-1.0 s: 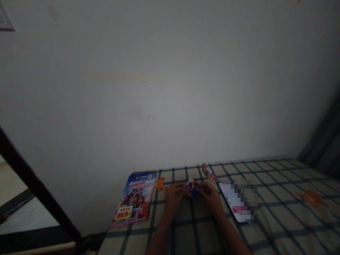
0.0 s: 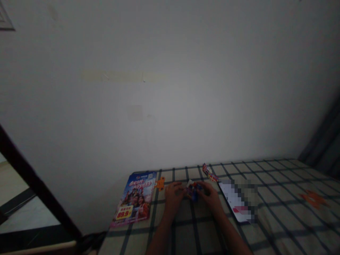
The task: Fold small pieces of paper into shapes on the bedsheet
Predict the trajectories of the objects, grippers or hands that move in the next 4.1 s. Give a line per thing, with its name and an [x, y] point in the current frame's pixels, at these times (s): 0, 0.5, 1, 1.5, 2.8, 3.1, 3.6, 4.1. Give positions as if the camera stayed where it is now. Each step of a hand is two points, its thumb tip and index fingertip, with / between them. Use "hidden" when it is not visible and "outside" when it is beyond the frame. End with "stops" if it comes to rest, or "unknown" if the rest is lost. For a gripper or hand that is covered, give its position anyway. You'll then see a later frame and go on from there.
right hand: [197, 190]/[197, 184] [195, 195]/[196, 184] [194, 196]/[197, 183] [194, 196]/[197, 181] [192, 196]/[192, 194] [192, 197]/[191, 191] [193, 197]/[190, 192] [195, 193]/[194, 190]

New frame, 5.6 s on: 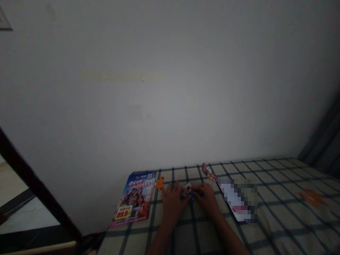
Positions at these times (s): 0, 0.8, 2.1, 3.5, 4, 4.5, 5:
right hand: [195, 193]/[193, 190] [195, 193]/[193, 190] [199, 192]/[195, 189] [197, 192]/[190, 182] [196, 193]/[187, 185] [196, 192]/[190, 183] [198, 189]/[192, 185]

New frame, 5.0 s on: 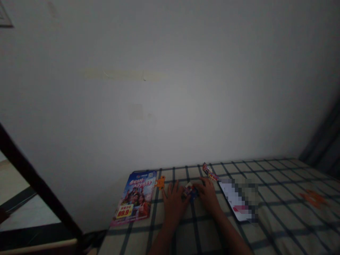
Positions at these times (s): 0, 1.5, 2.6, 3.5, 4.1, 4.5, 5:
right hand: [199, 188]/[193, 184] [201, 190]/[193, 186] [198, 193]/[195, 193] stops

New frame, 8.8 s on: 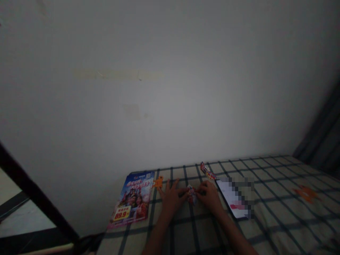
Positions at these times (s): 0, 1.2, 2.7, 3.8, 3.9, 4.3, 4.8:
small folded colorful paper: [191, 194] [191, 193] [191, 194] [192, 192] [192, 191] [198, 182] [191, 188]
left hand: [190, 193]/[188, 189] [189, 194]/[188, 190] [184, 196]/[184, 192] [184, 194]/[184, 193] [185, 194]/[184, 191] [183, 193]/[182, 186] [184, 193]/[184, 189]
right hand: [197, 192]/[197, 193] [194, 192]/[196, 190] [200, 194]/[195, 189] [197, 191]/[198, 189] [199, 189]/[199, 188] [204, 187]/[203, 184] [195, 198]/[192, 193]

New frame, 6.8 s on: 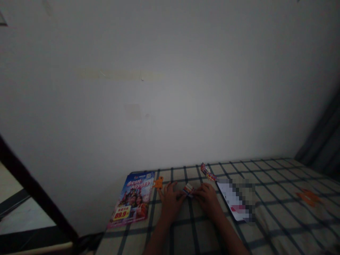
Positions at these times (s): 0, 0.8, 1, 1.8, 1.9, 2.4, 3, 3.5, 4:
left hand: [185, 195]/[184, 194] [184, 191]/[183, 189] [185, 192]/[187, 188] stops

